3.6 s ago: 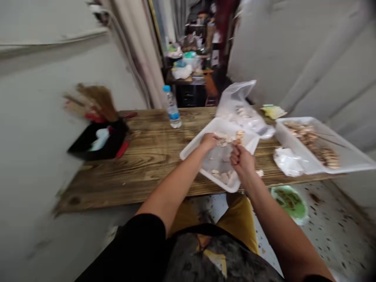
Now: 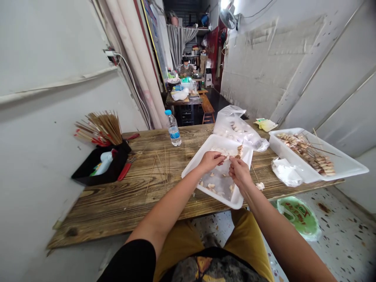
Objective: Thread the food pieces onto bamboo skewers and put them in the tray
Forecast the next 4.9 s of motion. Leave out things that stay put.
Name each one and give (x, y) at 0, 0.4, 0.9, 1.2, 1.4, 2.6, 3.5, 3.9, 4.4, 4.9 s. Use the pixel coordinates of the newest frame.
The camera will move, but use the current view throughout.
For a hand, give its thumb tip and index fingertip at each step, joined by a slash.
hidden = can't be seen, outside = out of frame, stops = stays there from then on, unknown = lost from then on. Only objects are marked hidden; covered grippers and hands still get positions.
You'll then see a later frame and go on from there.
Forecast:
bamboo skewer with meat pieces: (239, 153) (233, 150) (235, 148) (243, 151) (241, 151) (231, 152) (231, 152) (234, 151) (230, 147) (226, 143)
pale meat piece: (225, 157) (224, 160) (227, 159) (231, 160) (230, 158) (216, 151) (228, 163) (230, 162) hidden hidden
left hand: (226, 158)/(226, 161) (225, 160)/(223, 165) (231, 160)/(228, 165) (233, 161)/(229, 165) (231, 159)/(229, 161) (219, 148)/(219, 149) (228, 163)/(224, 170) (229, 160)/(227, 169) (223, 153)/(225, 160) (216, 149)/(221, 157)

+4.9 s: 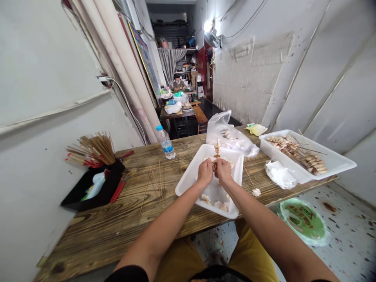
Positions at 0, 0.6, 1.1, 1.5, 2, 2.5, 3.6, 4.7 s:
bamboo skewer with meat pieces: (217, 152) (221, 152) (219, 153) (218, 154) (214, 171) stops
pale meat piece: hidden (214, 163) (216, 163) (210, 161) (206, 159) stops
left hand: (208, 159)/(214, 166) (212, 161)/(215, 163) (217, 162)/(218, 161) (211, 156)/(212, 155) (204, 156)/(204, 153) (205, 158)/(202, 156) (203, 155)/(200, 156) (202, 154)/(198, 157)

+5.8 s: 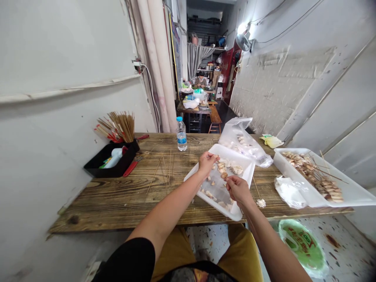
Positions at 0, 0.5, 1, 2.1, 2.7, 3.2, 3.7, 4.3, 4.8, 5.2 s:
bamboo skewer with meat pieces: (223, 172) (225, 172) (219, 170) (229, 164) (236, 163) (235, 164) (237, 164) (237, 162) (229, 164) (227, 163)
pale meat piece: hidden hidden hidden hidden hidden hidden hidden (229, 182) (220, 157) (223, 154)
left hand: (219, 154)/(214, 157) (221, 153)/(217, 154) (216, 151)/(217, 153) (213, 157)/(216, 155) (212, 178)/(214, 179) (217, 205)/(222, 203) (230, 179)/(228, 176) (232, 188)/(230, 185) (218, 152)/(217, 152) (221, 151)/(219, 151)
right hand: (225, 178)/(225, 180) (225, 177)/(226, 180) (220, 174)/(220, 180) (229, 170)/(230, 173) (234, 168)/(235, 172) (234, 168)/(235, 172) (235, 167)/(235, 172) (236, 168)/(235, 171) (229, 170)/(229, 173) (227, 169)/(229, 172)

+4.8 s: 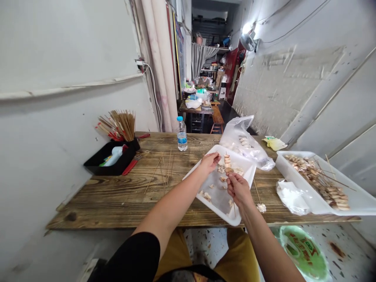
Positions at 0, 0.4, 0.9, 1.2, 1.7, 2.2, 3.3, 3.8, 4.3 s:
left hand: (218, 153)/(216, 153) (220, 153)/(219, 152) (219, 150)/(219, 151) (218, 150)/(219, 151) (218, 150)/(218, 150) (220, 151)/(220, 152) (227, 156)/(227, 156) (224, 155)/(224, 156) (233, 168)/(231, 164)

